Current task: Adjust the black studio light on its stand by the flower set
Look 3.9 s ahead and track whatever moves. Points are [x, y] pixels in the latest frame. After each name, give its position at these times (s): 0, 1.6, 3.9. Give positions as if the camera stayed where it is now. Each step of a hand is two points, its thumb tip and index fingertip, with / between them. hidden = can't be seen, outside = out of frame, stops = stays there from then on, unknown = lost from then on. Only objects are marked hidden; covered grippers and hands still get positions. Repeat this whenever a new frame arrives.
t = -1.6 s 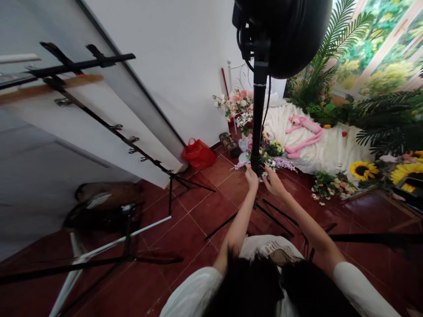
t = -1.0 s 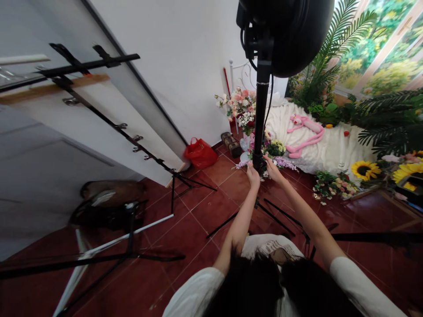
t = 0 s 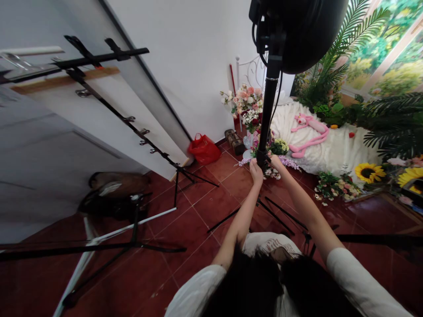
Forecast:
black round-headed studio light on stand: [270, 95] [260, 146] [260, 146]
black red-striped studio light on stand: [397, 241] outside outside
left hand: [252, 159]/[258, 159] [416, 229]/[414, 242] outside/[416, 242]
right hand: [264, 159]/[265, 163] [407, 258]/[396, 257] outside

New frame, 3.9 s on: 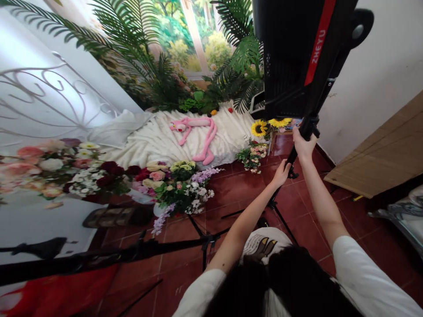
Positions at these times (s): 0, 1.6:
black red-striped studio light on stand: [309, 92] [311, 105]
right hand: [290, 127]/[292, 126] [294, 177]/[295, 171]

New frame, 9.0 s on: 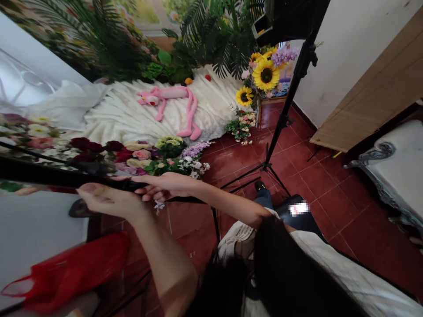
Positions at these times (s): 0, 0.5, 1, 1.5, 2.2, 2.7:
black round-headed studio light on stand: [46, 174] outside outside outside outside outside

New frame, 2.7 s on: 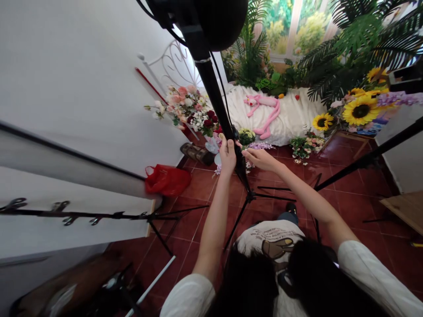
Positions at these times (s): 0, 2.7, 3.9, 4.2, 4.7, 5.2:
black round-headed studio light on stand: [213, 95] [221, 96] [224, 84] [223, 80] [223, 88] [223, 90]
left hand: [229, 141]/[236, 139] [239, 156]/[238, 153] [236, 157]/[237, 153] [236, 154]/[241, 155] stops

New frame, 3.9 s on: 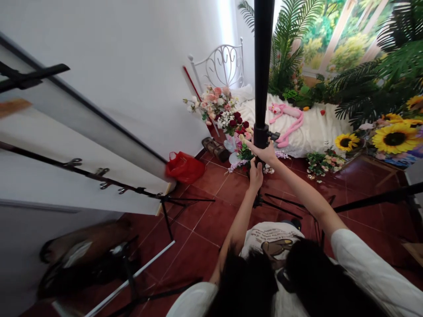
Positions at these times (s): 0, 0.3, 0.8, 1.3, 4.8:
black round-headed studio light on stand: [261, 92] [262, 90] [261, 100] [261, 102] [282, 151]
left hand: [259, 163]/[259, 159] [260, 160]/[263, 162] [260, 159]/[263, 162] [259, 159]/[263, 163] [297, 193]/[296, 197]
right hand: [244, 142]/[249, 143] [243, 135]/[250, 141] [270, 159]/[270, 159] [266, 166]/[262, 163] [321, 194]/[322, 192]

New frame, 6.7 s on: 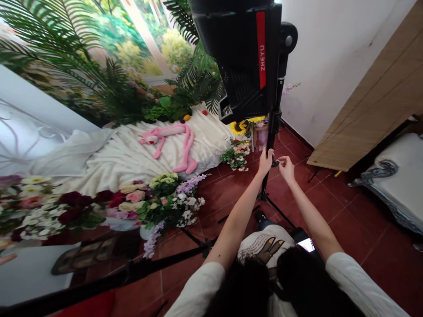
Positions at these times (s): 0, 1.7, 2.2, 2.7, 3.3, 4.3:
black red-striped studio light on stand: [268, 97] [259, 120] [259, 120] [259, 118] [256, 118] [258, 115]
right hand: [277, 161]/[280, 159] [273, 165]/[272, 166] [275, 167]/[271, 164] [272, 177]/[272, 170] [276, 178]/[272, 171] [281, 164]/[274, 160]

